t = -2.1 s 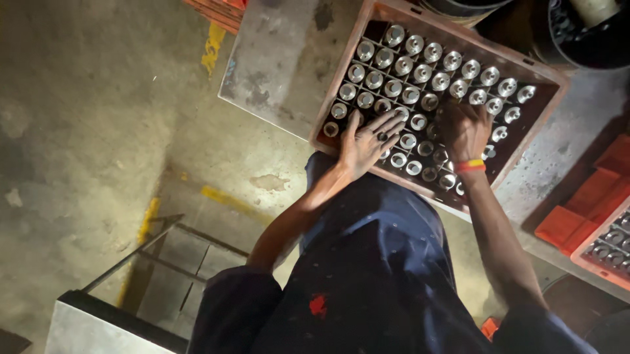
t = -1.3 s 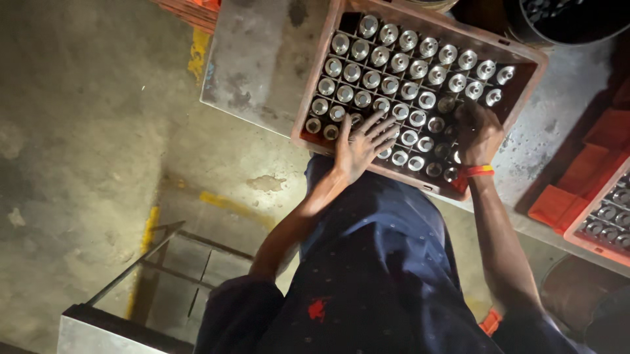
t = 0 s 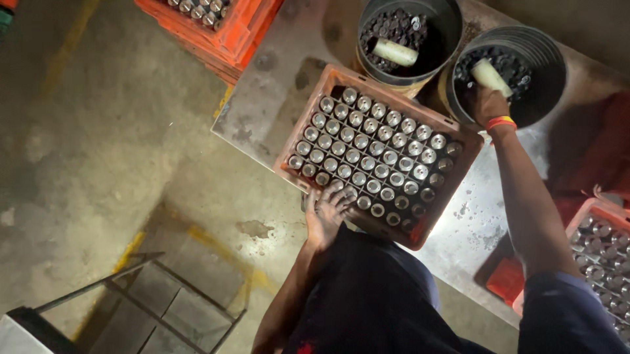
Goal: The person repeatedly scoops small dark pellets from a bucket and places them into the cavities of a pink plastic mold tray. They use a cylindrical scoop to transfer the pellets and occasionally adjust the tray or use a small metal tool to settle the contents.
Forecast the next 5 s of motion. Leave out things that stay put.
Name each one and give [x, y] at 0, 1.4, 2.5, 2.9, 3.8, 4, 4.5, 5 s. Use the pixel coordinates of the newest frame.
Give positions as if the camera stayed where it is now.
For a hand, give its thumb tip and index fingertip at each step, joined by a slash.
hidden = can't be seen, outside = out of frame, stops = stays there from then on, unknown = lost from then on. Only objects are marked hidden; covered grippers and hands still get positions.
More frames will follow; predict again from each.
handful of small dark pellets: hidden [356, 186] [361, 194] [358, 192] [319, 167] [323, 163] [328, 160] [328, 154]
left hand: [312, 189]/[341, 184] [355, 168]/[363, 179] [365, 182]/[370, 188] [362, 178]/[368, 183] [322, 150]/[325, 153] [327, 146]/[337, 146] [329, 144]/[338, 151] [337, 142]/[343, 142]
right hand: [468, 84]/[472, 81] [433, 186]/[434, 177] [444, 193]/[446, 182] [438, 187]/[439, 175] [362, 128]/[361, 121] [363, 128]/[370, 121] [372, 111]/[374, 109] [365, 123]/[376, 109]

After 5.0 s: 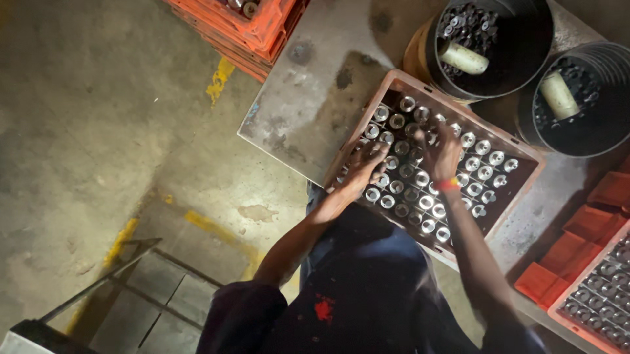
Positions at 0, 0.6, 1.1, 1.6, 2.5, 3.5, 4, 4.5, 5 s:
handful of small dark pellets: [372, 163] [371, 171] [382, 175] [373, 172] [385, 189] [388, 186] [388, 191] [392, 195] [382, 193]
left hand: [384, 152]/[388, 150] [376, 153]/[376, 161] [392, 161]/[396, 166] [376, 153]/[384, 155] [394, 177]/[401, 174] [395, 170]/[406, 170] [394, 173]/[401, 174] [404, 185]/[403, 181] [385, 178]/[387, 182]
right hand: [415, 131]/[427, 115] [434, 125]/[436, 117] [399, 172]/[400, 167] [423, 140]/[425, 136] [444, 131]/[447, 124] [425, 161]/[440, 146] [462, 139]/[463, 136] [408, 188]/[405, 178] [454, 151]/[452, 150]

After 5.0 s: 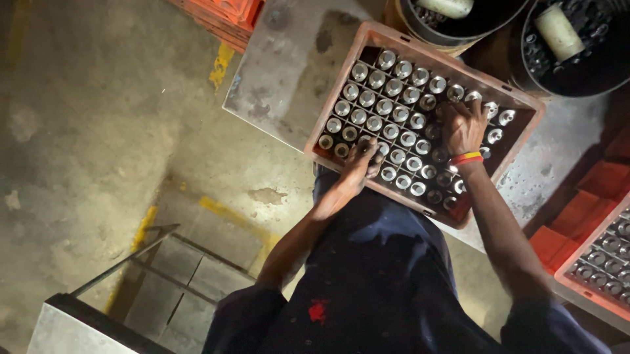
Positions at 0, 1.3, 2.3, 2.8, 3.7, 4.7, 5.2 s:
handful of small dark pellets: [372, 160] [360, 185] [369, 215] [393, 171] [391, 151] [393, 169] [391, 162]
left hand: [375, 144]/[377, 148] [360, 165]/[367, 168] [365, 200]/[372, 196] [395, 153]/[403, 151] [394, 129]/[413, 131] [398, 149]/[405, 161] [394, 141]/[408, 142]
right hand: [447, 109]/[445, 110] [518, 78]/[517, 78] [538, 32]/[541, 24] [553, 58]/[529, 75] [468, 136]/[478, 125] [457, 151]/[462, 145] [481, 114]/[491, 100]

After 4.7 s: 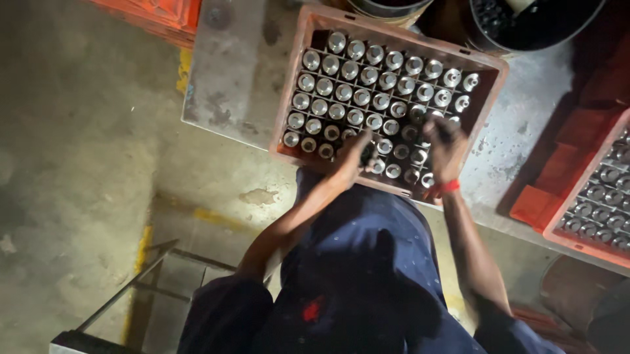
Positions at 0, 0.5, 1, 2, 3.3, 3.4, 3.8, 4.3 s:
handful of small dark pellets: [367, 153] [362, 147] [365, 152] [369, 158] [367, 155] [367, 157] [388, 152] [554, 39]
left hand: [368, 133]/[378, 143] [361, 126]/[376, 124] [366, 135]/[378, 138] [373, 136]/[379, 140] [361, 137]/[379, 140] [364, 139]/[380, 143] [382, 138]/[400, 139] [303, 77]/[280, 75]
right hand: [428, 125]/[433, 117] [445, 82]/[453, 66] [437, 113]/[448, 101] [476, 90]/[475, 84] [468, 105]/[463, 100] [466, 100]/[462, 96] [447, 129]/[437, 128] [589, 19]/[559, 25]

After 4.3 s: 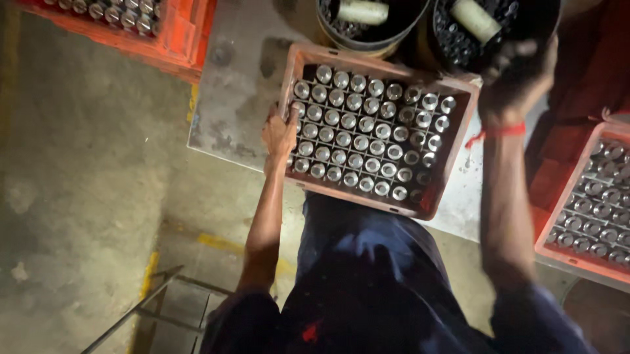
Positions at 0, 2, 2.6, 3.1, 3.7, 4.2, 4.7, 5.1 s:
cream cylindrical scoop: [474, 19] [427, 204] [442, 177] [444, 158] [472, 123] [465, 108] [470, 97] [429, 91]
right hand: [542, 47]/[518, 53] [432, 207]/[439, 198] [438, 179]/[448, 164] [441, 158]/[455, 140] [462, 130]/[484, 113] [464, 116]/[481, 98] [467, 96]/[498, 70] [423, 92]/[436, 76]

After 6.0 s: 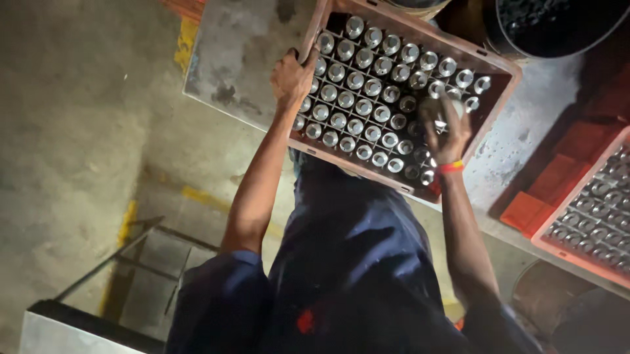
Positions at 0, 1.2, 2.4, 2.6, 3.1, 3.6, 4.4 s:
cream cylindrical scoop: [443, 110] [462, 115] [423, 183] [427, 173] [413, 131] [394, 146] [424, 88]
left hand: [320, 43]/[302, 57] [323, 37]/[302, 49] [324, 40]/[302, 47] [326, 44]/[303, 45] [310, 94]/[285, 78] [307, 94]/[287, 79] [301, 93]/[285, 80]
right hand: [446, 113]/[462, 97] [454, 117]/[479, 99] [425, 184]/[437, 173] [412, 179]/[428, 168] [401, 138]/[415, 123] [384, 154]/[394, 140] [414, 92]/[440, 70]

